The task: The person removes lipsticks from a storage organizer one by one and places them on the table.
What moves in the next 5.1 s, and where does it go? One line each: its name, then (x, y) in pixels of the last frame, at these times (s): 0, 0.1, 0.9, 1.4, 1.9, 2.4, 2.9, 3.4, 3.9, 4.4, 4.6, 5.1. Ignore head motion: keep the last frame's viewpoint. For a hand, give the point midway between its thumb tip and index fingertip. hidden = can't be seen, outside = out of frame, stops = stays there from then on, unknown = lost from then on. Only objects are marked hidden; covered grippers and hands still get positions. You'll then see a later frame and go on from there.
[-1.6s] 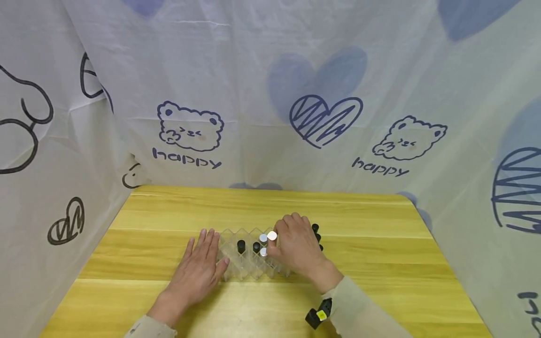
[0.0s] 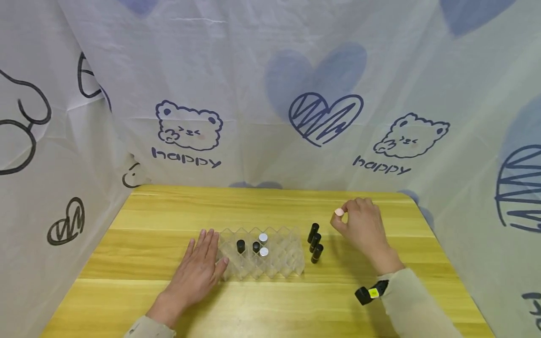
rose-gold lipstick: (338, 214) (336, 217) (326, 230) stops
right hand: (335, 213) (333, 216) (323, 228) (323, 228) (323, 228) (323, 228) (325, 222) (319, 215) (300, 221) (277, 234) (271, 240) (262, 249)

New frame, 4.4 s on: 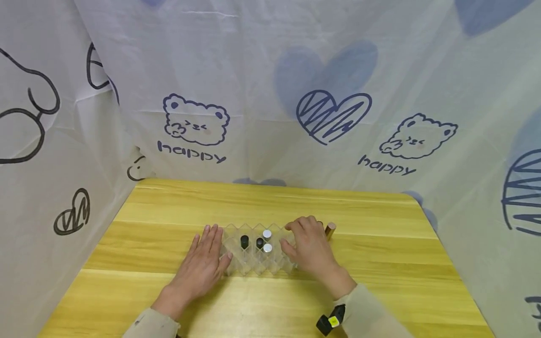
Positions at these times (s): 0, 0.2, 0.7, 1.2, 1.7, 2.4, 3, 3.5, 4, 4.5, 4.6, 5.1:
slim silver lipstick: (267, 250) (267, 250) (267, 250) (267, 250) (267, 250) (266, 247) (267, 245) (268, 242) (275, 236) (290, 230) (294, 227) (324, 218)
right hand: (282, 231) (275, 237) (266, 245) (265, 245) (268, 246) (269, 245) (269, 243) (269, 240) (276, 234) (290, 229) (294, 227) (323, 216)

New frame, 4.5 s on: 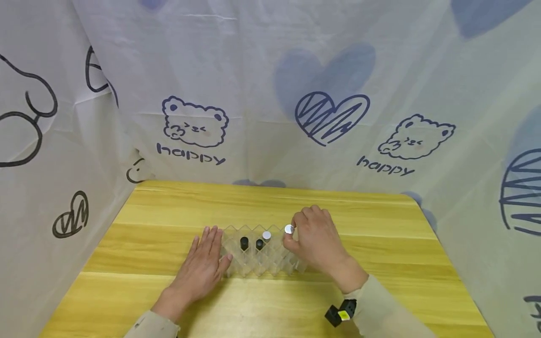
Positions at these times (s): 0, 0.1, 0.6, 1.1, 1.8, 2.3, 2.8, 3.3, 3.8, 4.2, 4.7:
slim silver lipstick: (289, 231) (293, 228) (324, 218) (341, 225) (335, 245) (334, 243) stops
right hand: (289, 230) (293, 228) (322, 217) (336, 224) (331, 242) (330, 240) (329, 238) (329, 237) (329, 238) (330, 232) (319, 219)

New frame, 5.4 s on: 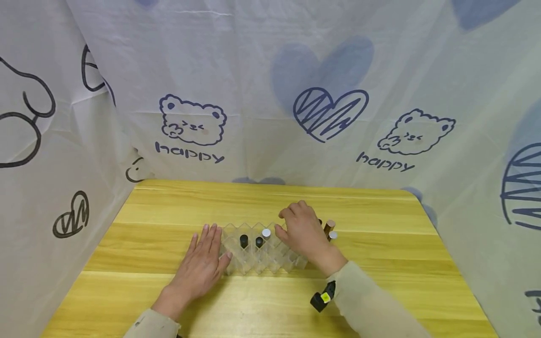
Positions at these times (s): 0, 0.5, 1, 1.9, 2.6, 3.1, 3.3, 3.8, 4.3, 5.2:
wide silver lipstick: (266, 234) (266, 234) (266, 233) (267, 233) (267, 229) (266, 226) (266, 226) (278, 221) (304, 212) (347, 221)
right hand: (276, 219) (268, 228) (266, 230) (266, 230) (268, 226) (269, 222) (270, 222) (280, 218) (306, 210) (346, 218)

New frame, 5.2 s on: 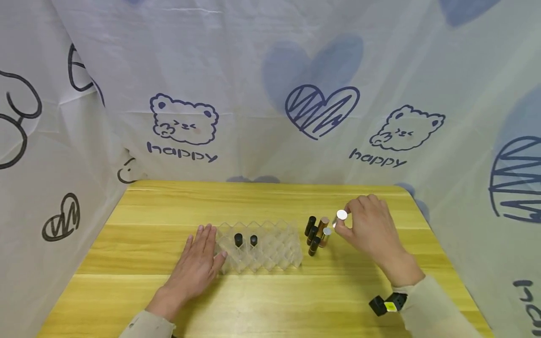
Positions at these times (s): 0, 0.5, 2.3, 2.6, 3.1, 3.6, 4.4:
wide silver lipstick: (340, 218) (337, 241) (329, 246) stops
right hand: (339, 215) (336, 236) (327, 241) (328, 241) (327, 236) (312, 224) (263, 234)

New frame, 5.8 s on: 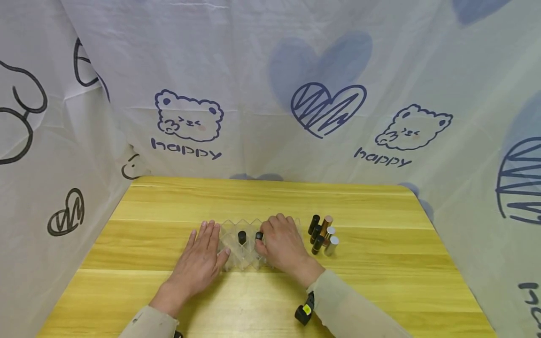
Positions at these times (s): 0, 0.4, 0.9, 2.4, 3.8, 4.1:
black lipstick: (259, 237) (258, 237) (256, 237) (300, 210) (345, 218) (343, 221)
right hand: (261, 233) (262, 234) (262, 235) (300, 210) (342, 215) (339, 218)

